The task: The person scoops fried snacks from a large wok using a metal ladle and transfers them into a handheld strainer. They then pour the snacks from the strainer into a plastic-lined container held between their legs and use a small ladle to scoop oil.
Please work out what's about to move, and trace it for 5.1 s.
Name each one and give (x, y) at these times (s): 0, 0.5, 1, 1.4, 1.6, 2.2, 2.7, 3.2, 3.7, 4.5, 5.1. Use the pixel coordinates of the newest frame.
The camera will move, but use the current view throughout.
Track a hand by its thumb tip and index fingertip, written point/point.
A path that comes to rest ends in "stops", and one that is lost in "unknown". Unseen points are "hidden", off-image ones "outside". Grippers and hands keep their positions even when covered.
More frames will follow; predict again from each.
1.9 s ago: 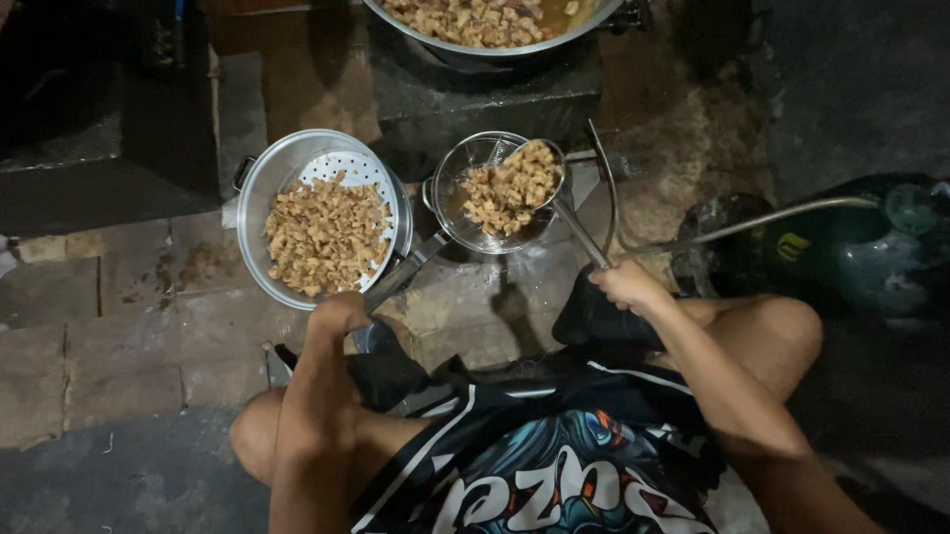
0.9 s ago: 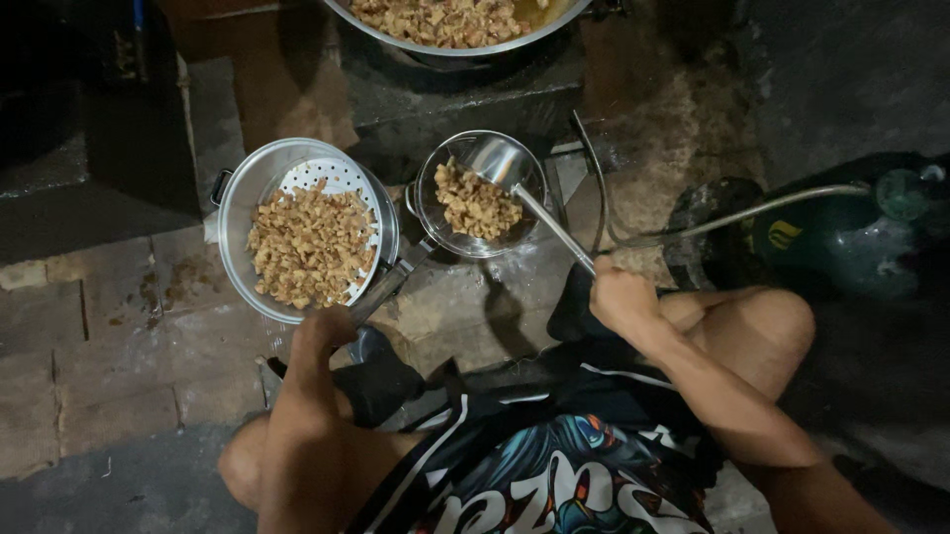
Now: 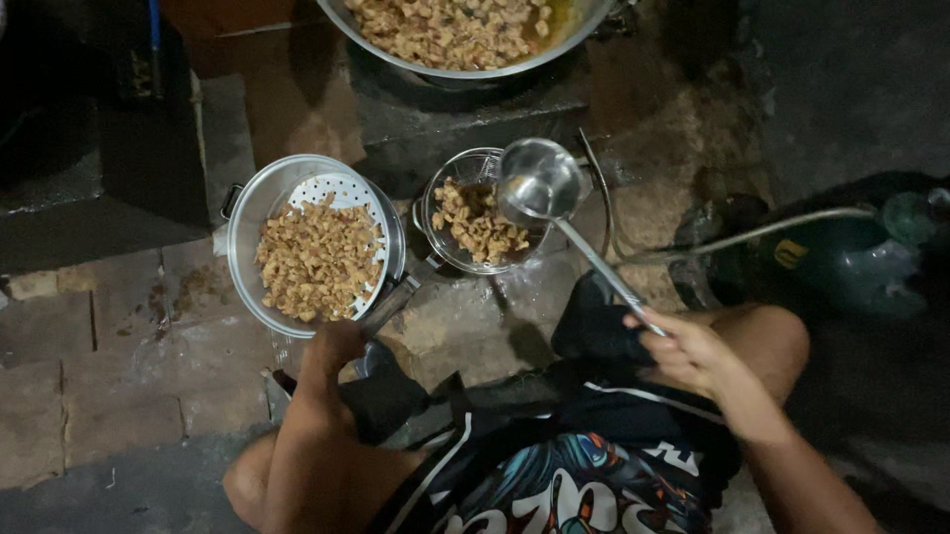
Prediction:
long-handled metal ladle: (551, 205) (472, 3) outside (446, 28) outside (497, 9) (486, 23) (444, 31) (507, 23) (547, 188) (548, 170)
right hand: (649, 311)/(630, 322) (567, 95)/(581, 87) (499, 15)/outside (579, 58)/(550, 23) (618, 46)/(611, 4) (571, 39)/(574, 37) (518, 93)/(522, 92) (493, 68)/(500, 75) (581, 102)/(588, 109) (614, 271)/(616, 275) (610, 271)/(618, 261)

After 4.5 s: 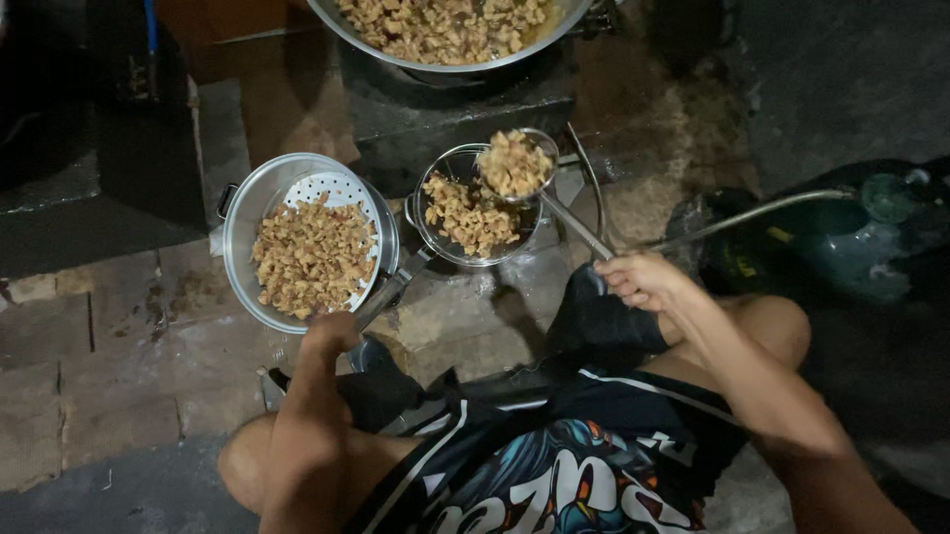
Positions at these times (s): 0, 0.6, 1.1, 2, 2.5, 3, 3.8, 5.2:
long-handled metal ladle: (534, 185) (535, 168) (512, 186) (494, 204) (495, 200) (526, 169) (491, 188) outside
right hand: (602, 266)/(604, 270) (598, 266)/(605, 257) (574, 298)/(582, 283) (560, 325)/(561, 291) (559, 315)/(566, 287) (571, 290)/(577, 263) (560, 304)/(566, 271) (589, 20)/(603, 33)

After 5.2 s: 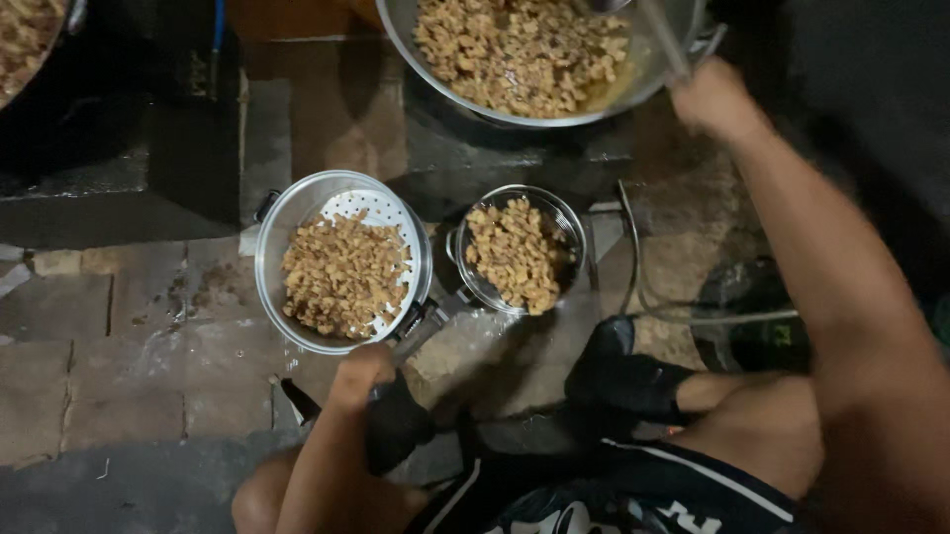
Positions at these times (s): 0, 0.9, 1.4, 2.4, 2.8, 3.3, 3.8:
long-handled metal ladle: (638, 7) (518, 62) (491, 71) (595, 198) (587, 247) (584, 222) (566, 229)
right hand: (667, 81)/(679, 94) (573, 137)/(578, 137) (548, 121)/(555, 129) (691, 320)/(678, 316) (651, 338)/(649, 340) (631, 339)/(640, 320) (618, 353)/(627, 340)

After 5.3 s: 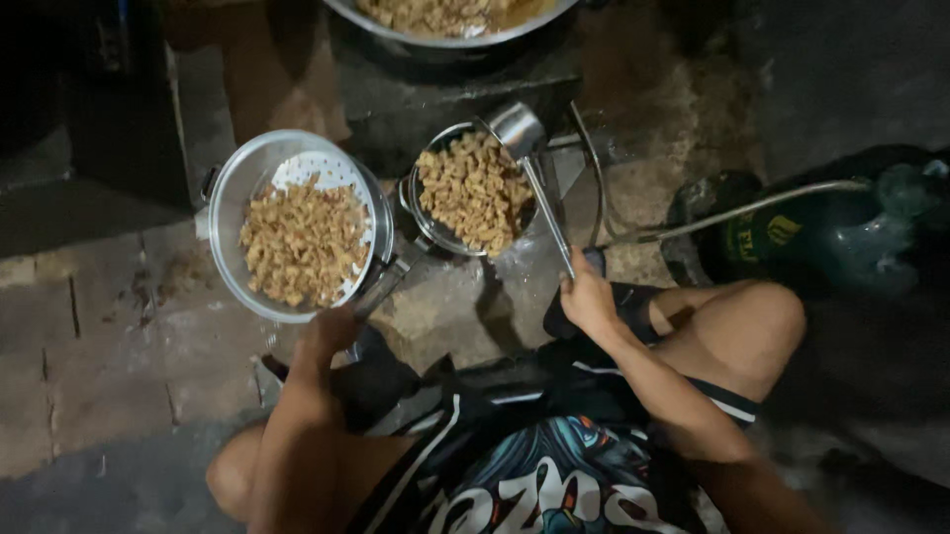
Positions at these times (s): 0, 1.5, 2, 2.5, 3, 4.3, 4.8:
long-handled metal ladle: (522, 148) (535, 164) (525, 140) outside outside outside outside
wire spider strainer with long handle: (465, 200) (465, 205) (462, 201) (466, 201) (459, 192) (429, 207) (429, 206)
left hand: (360, 323)/(351, 319) (355, 323)/(351, 325) (365, 314)/(358, 300) (368, 320)/(362, 313) (368, 316)/(360, 306) (354, 260)/(341, 260) (351, 258)/(340, 261)
right hand: (567, 277)/(575, 247) (588, 276)/(589, 266) (629, 274)/(602, 263) (551, 62)/(559, 9) (520, 94)/(513, 74) (401, 262)/(395, 274) (401, 265)/(396, 279)

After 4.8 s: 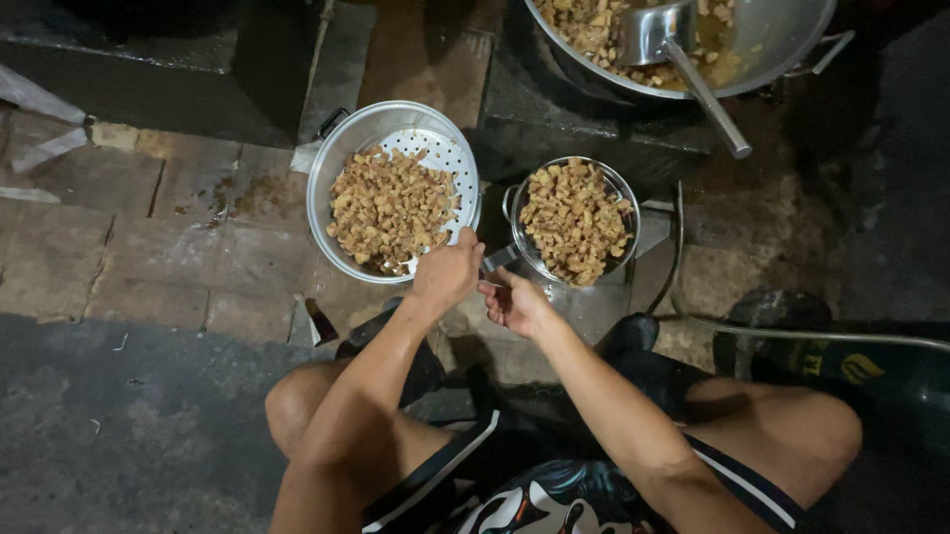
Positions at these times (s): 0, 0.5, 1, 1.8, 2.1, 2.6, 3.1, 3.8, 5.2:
left hand: (481, 247)/(467, 244) (486, 247)/(468, 245) (487, 246)/(469, 246) (488, 248)/(469, 248) (488, 249)/(469, 248) (488, 247)/(471, 247) (489, 248)/(471, 247) (488, 249)/(471, 248) (456, 321)/(444, 303)

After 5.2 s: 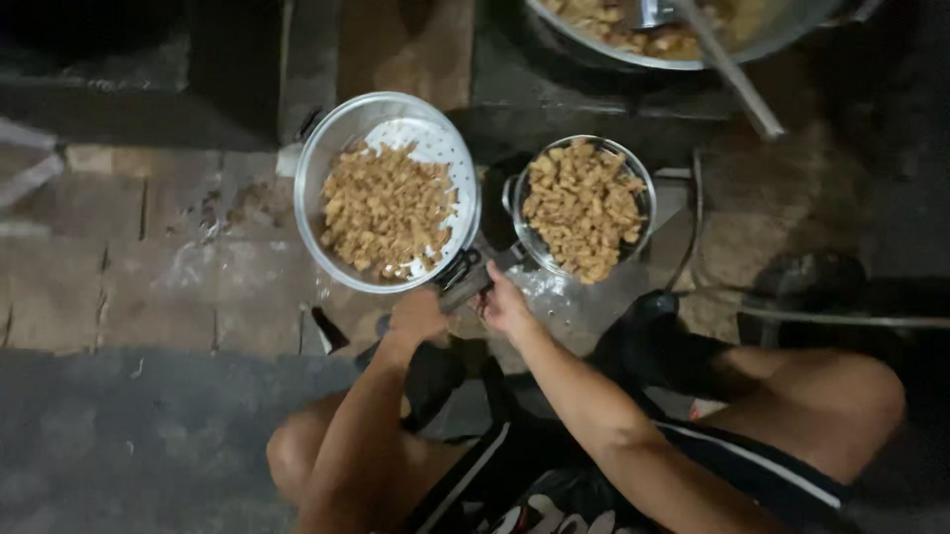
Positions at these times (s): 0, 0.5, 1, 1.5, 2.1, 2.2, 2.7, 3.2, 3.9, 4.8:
long-handled metal ladle: (675, 12) (675, 12) (675, 12) (675, 12) (675, 12) (675, 12) (675, 12) (712, 11) (926, 105) (612, 244)
wire spider strainer with long handle: (572, 218) (560, 223) (563, 241) (548, 220) (347, 175) (365, 192) (322, 201) (329, 152) (349, 142) (362, 142)
left hand: (449, 327)/(435, 309) (449, 337)/(432, 324) (439, 352)/(430, 334) (414, 355)/(404, 333) (353, 362)/(328, 323) (371, 367)/(341, 315) (390, 357)/(363, 316) (416, 354)/(413, 330) (377, 352)/(381, 336) (388, 363)/(390, 346)
right hand: (491, 269)/(478, 278) (473, 274)/(468, 283) (471, 283)/(466, 291) (441, 283)/(436, 288) (321, 271)/(338, 281) (334, 262)/(355, 273) (348, 262)/(356, 297) (707, 105)/(744, 53) (807, 247)/(776, 254) (590, 289)/(581, 294)

